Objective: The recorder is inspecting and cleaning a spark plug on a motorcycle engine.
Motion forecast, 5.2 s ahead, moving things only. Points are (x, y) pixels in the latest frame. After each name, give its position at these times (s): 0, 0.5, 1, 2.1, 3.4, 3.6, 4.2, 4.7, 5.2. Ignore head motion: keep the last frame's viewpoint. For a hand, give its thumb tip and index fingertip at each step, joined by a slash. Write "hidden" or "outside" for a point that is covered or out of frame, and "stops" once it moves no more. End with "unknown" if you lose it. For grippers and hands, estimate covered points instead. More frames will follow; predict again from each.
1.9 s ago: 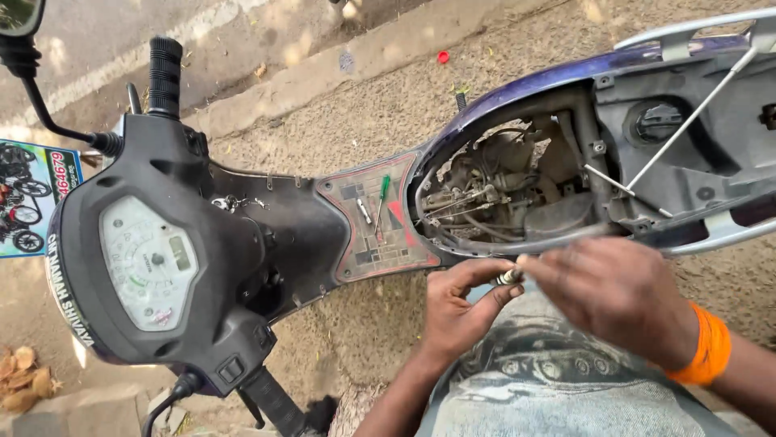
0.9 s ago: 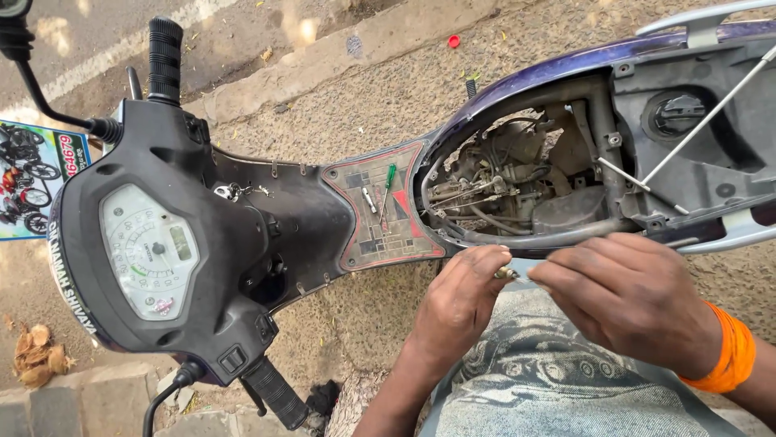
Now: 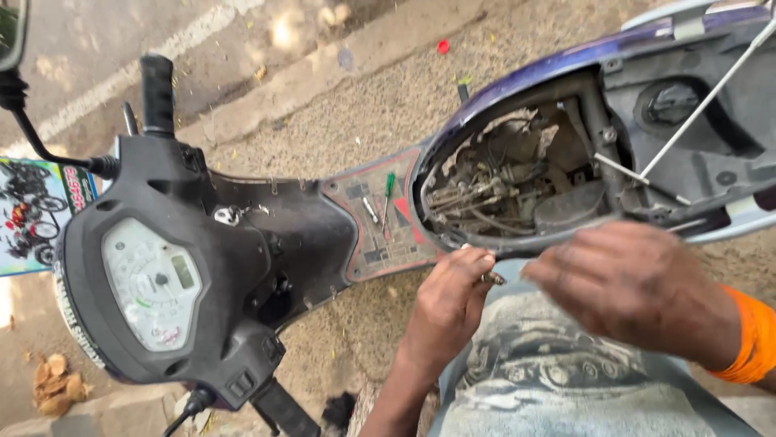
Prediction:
spark plug with white insulator: (492, 278) (492, 277) (489, 278) (485, 283) (484, 278) (495, 280) (493, 302) (496, 305) (494, 309)
thin metal scraping blade: hidden hidden hidden hidden (509, 266) (510, 282) hidden hidden (507, 287)
left hand: (489, 282)/(489, 261) (487, 283)/(490, 261) (486, 284)/(488, 262) (488, 287)/(489, 266) (498, 290)/(499, 268) (498, 290)/(512, 276) (483, 299)/(508, 302) (478, 298)/(508, 308) (469, 299)/(505, 308)
right hand: (541, 271)/(539, 258) (537, 266)/(530, 260) (539, 287)/(523, 268) (535, 267)/(524, 252) (539, 280)/(527, 258) (535, 297)/(524, 273) (533, 290)/(522, 274) (537, 292)/(527, 276) (533, 286)/(523, 269)

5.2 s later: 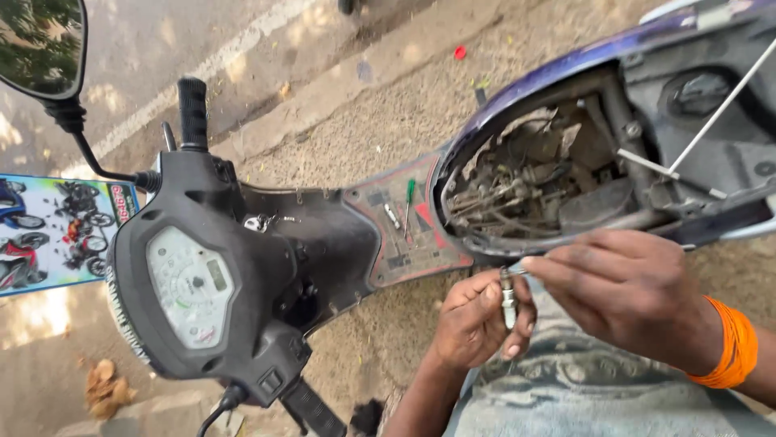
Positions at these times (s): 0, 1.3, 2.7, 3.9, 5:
spark plug with white insulator: (508, 297) (524, 282) (523, 275) (534, 271) (536, 285)
left hand: (483, 288)/(520, 297) (533, 293)/(541, 274) (534, 284)/(529, 270) (543, 282)/(541, 270) (544, 287)/(539, 271)
right hand: (544, 271)/(534, 254) (557, 284)/(543, 261) (577, 265)/(562, 255) (577, 274)/(570, 257) (595, 254)/(572, 232)

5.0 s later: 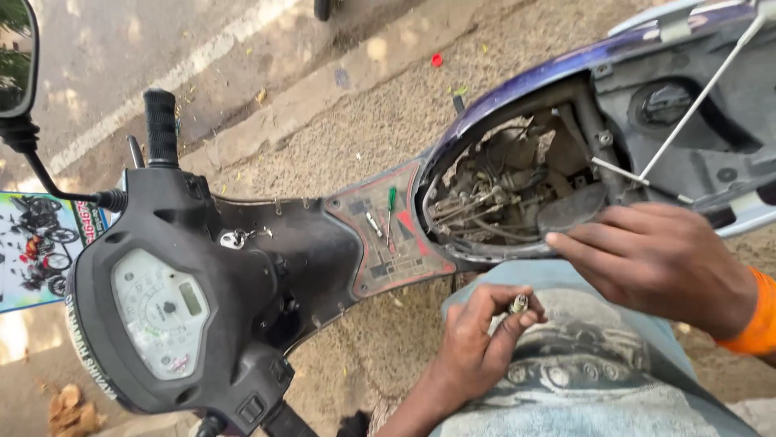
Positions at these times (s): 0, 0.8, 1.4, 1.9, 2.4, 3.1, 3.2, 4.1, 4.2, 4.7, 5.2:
spark plug with white insulator: (519, 303) (510, 301) (510, 303) (516, 300) (514, 286) (514, 289) (513, 284) (511, 291) (513, 292) (514, 293) (511, 304)
left hand: (527, 305)/(522, 289) (525, 308)/(517, 288) (516, 312)/(515, 301) (522, 311)/(519, 304) (518, 302)/(518, 294) (518, 298)/(516, 291) (514, 299)/(514, 292) (505, 290)/(517, 280) (507, 292)/(517, 283) (509, 298)/(514, 284) (497, 291)/(516, 290)
right hand: (574, 269)/(551, 248) (573, 281)/(554, 258) (555, 285)/(533, 268) (559, 289)/(538, 271) (566, 286)/(544, 268) (564, 275)/(546, 251) (560, 288)/(536, 265) (552, 294)/(541, 267) (551, 294)/(541, 269) (552, 302)/(547, 278) (555, 301)/(542, 276)

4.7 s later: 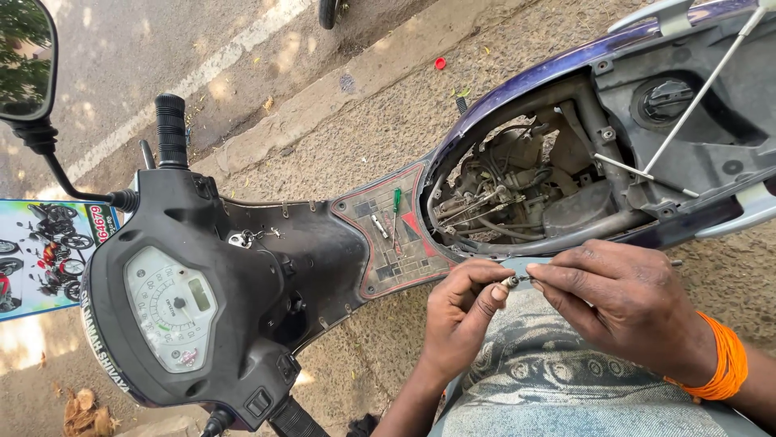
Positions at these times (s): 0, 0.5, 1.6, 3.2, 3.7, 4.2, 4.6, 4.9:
spark plug with white insulator: (508, 283) (505, 294) (499, 284) hidden (368, 251) (407, 282) (415, 289) (423, 291)
thin metal scraping blade: (525, 278) (523, 274) hidden hidden hidden (443, 285) (437, 285) (436, 287)
left hand: (503, 287)/(508, 274) (492, 281)/(511, 281) (496, 288)/(499, 281) (434, 237)/(426, 241) (375, 251)/(381, 233) (410, 291)/(412, 271) (408, 297)/(420, 277) (417, 300)/(428, 284)

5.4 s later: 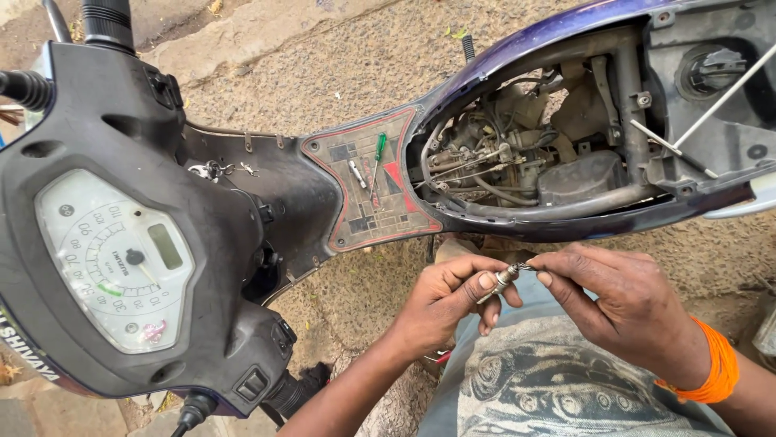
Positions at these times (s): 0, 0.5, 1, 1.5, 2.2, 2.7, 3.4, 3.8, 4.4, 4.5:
spark plug with white insulator: (502, 280) (499, 272) (485, 269) (490, 272) (501, 282) (516, 290) (510, 287) (501, 292) stops
thin metal scraping blade: (529, 267) (523, 265) (524, 260) (524, 264) (534, 280) (537, 289) (533, 285) (530, 291) stops
left hand: (487, 277)/(508, 271) (497, 286)/(500, 263) (488, 286)/(489, 256) (487, 281)/(494, 259) (501, 294)/(500, 271) (513, 304)/(512, 280) (509, 304)/(507, 278) (503, 307)/(505, 285) (507, 303)/(499, 274) (505, 302)/(493, 278)
right hand: (541, 279)/(536, 265) (537, 279)/(529, 260) (535, 272)/(529, 254) (539, 279)/(530, 259) (547, 296)/(539, 276) (547, 305)/(538, 279) (545, 299)/(535, 278) (550, 308)/(537, 281) stops

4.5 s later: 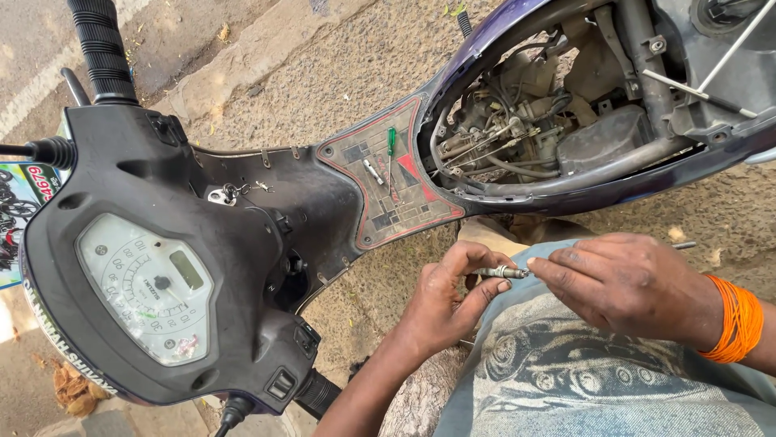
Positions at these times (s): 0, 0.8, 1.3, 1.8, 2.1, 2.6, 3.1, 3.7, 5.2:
spark plug with white insulator: (503, 272) (507, 278) (522, 278) (525, 289) (524, 288) (520, 276) (530, 279) (532, 290) (528, 286)
thin metal scraping blade: (531, 273) (531, 277) (549, 272) (545, 282) (542, 281) (540, 272) (550, 274) (550, 281) hidden
left hand: (507, 285)/(492, 262) (496, 286)/(481, 290) (513, 294)/(523, 269) (519, 299)/(524, 284) (520, 299)/(524, 281) (520, 293)/(519, 269) (527, 294)/(518, 267) (527, 300)/(530, 286) (532, 301)/(532, 291)
right hand: (558, 288)/(535, 261) (557, 295)/(536, 266) (571, 290)/(553, 263) (561, 295)/(553, 275) (560, 295)/(550, 276) (553, 286)/(548, 268) (555, 285)/(550, 274) (562, 292)/(556, 277) (564, 288)/(557, 282)

